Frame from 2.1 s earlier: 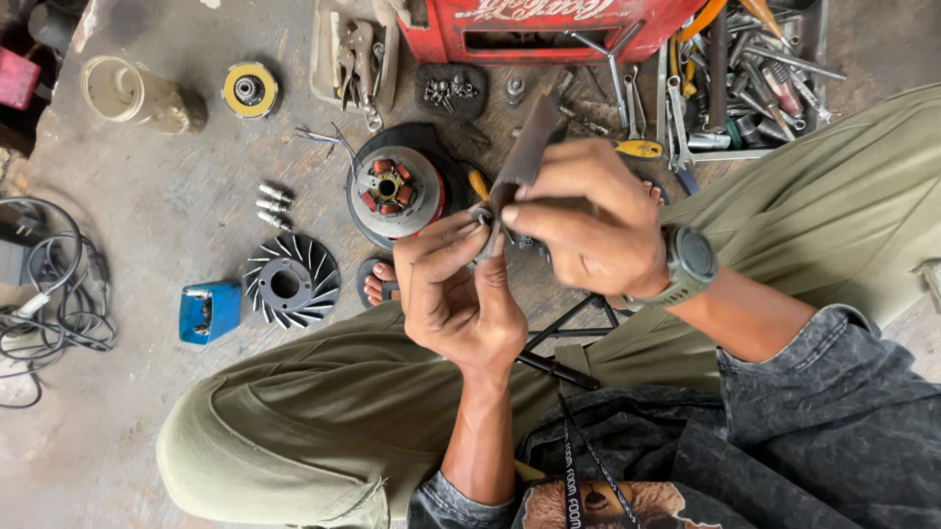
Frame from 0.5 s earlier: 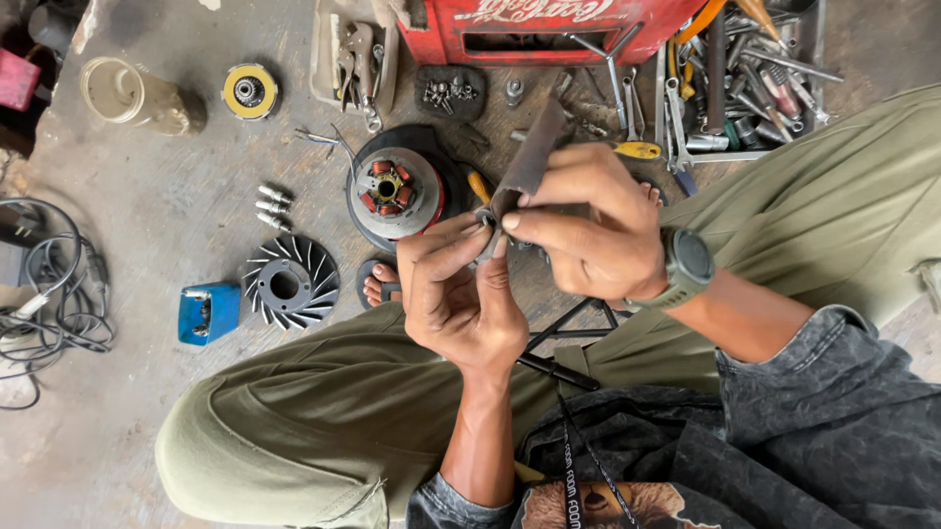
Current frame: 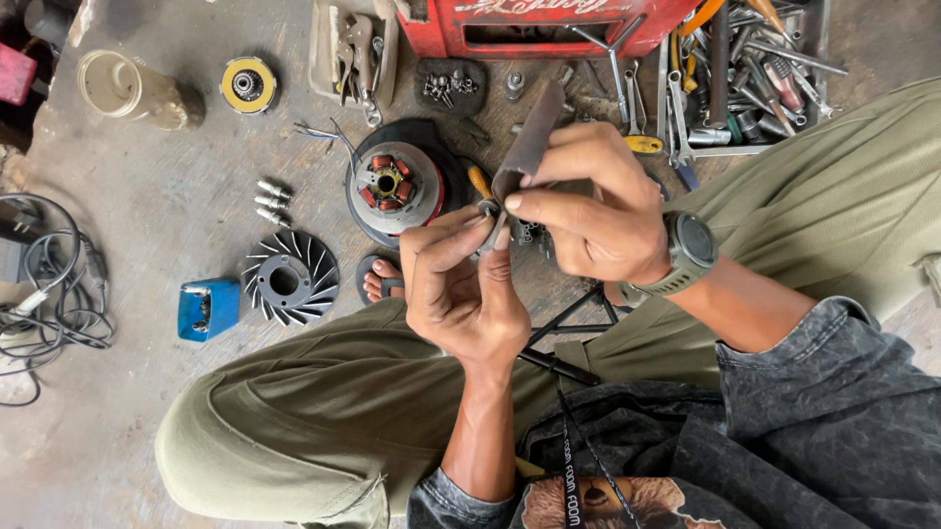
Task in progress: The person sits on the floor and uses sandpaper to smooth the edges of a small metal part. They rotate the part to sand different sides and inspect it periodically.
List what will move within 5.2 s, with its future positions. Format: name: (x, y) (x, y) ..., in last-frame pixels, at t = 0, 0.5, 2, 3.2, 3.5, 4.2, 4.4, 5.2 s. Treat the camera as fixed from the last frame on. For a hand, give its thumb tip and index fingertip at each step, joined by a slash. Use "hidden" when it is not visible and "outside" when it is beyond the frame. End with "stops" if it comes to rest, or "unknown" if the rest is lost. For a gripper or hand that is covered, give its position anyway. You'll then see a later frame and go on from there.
folded dark sandpaper: (531, 143) (532, 137) (554, 174) (538, 156) (531, 136) (528, 156) (521, 145) (512, 162)
left hand: (499, 233)/(487, 232) (498, 231)/(488, 234) (485, 236)/(479, 239) (485, 232)/(481, 226) (490, 237)/(483, 220) (492, 234)/(496, 215) (493, 229)/(494, 212) (485, 233)/(486, 221)
right hand: (536, 188)/(514, 202) (527, 188)/(518, 198) (517, 236)/(498, 232) (522, 196)/(506, 198) (542, 165)/(531, 156) (525, 219)/(510, 228) (519, 202)/(508, 217) (524, 241)/(504, 241)

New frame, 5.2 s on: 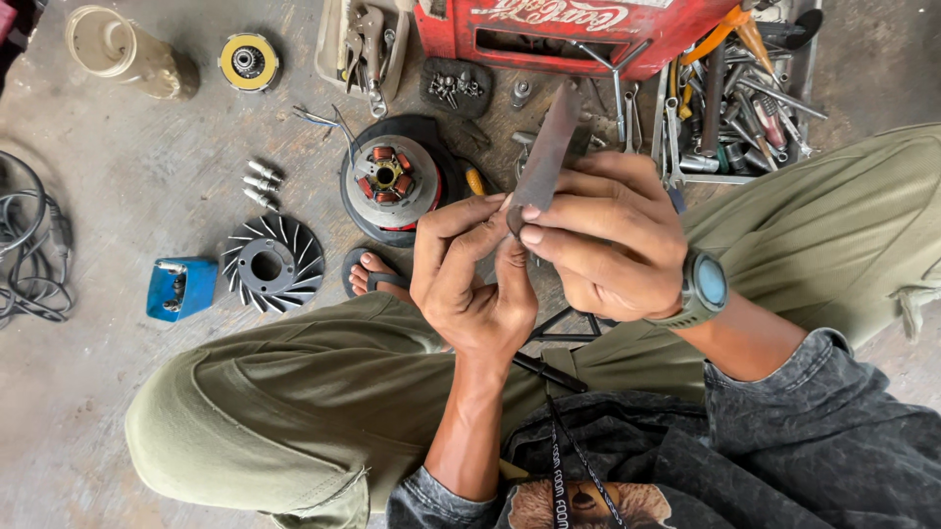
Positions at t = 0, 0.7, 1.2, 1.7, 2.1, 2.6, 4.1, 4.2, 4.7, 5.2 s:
folded dark sandpaper: (545, 156) (548, 158) (550, 149) (557, 155) (595, 120) (605, 217) hidden hidden (633, 205) (616, 204)
small grey metal part: (513, 228) (512, 228) (514, 221) (516, 228) (510, 229) (500, 208) (529, 229) (519, 237) (535, 222) (542, 226)
left hand: (512, 224)/(513, 213) (517, 228)/(518, 219) (519, 229)/(521, 216) (514, 230)/(515, 213) (519, 235)/(512, 227) (509, 213)/(484, 182) (507, 215)/(503, 178) (464, 211)/(498, 182) (501, 211)/(521, 187) (552, 251)/(540, 199)
right hand: (549, 236)/(529, 234) (560, 245)/(534, 239) (546, 227)/(534, 230) (557, 243)/(533, 237) (619, 160)/(599, 145) (563, 211)/(548, 207) (553, 245)/(550, 211) (549, 254)/(548, 216) (561, 240)/(558, 199) (570, 239)/(568, 196)

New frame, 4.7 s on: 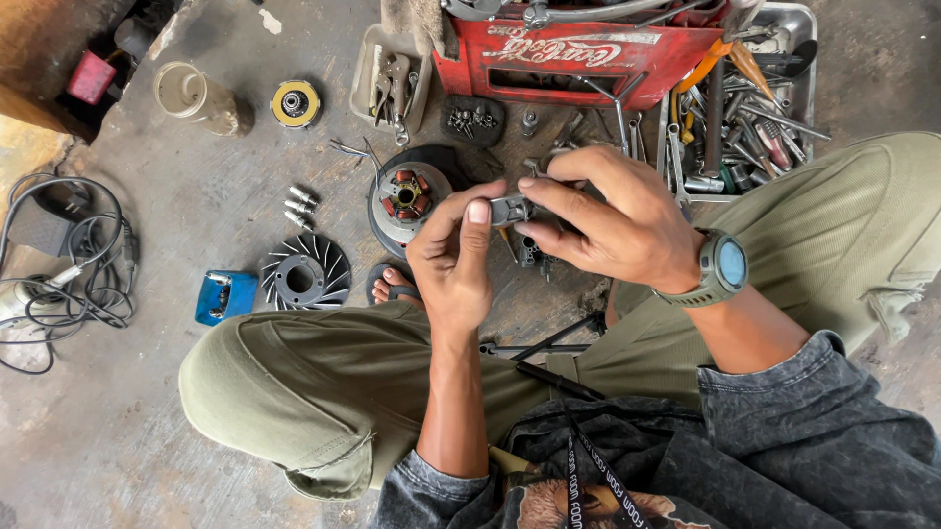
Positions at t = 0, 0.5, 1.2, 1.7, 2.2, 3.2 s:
folded dark sandpaper: (582, 191) (574, 195) (558, 189) (573, 235) (575, 186) hidden
small grey metal part: (507, 210) (515, 215) (511, 201) (510, 210) (457, 188) (334, 217)
left hand: (481, 204)/(498, 184) (523, 235)/(515, 194) (498, 218)/(490, 187) (509, 210)/(506, 203) (452, 189)/(456, 176) (354, 214)/(331, 196)
right hand: (526, 222)/(521, 187) (538, 225)/(535, 190) (536, 230)/(532, 177) (534, 212)/(518, 211) (565, 142)/(538, 152) (484, 230)/(485, 234)

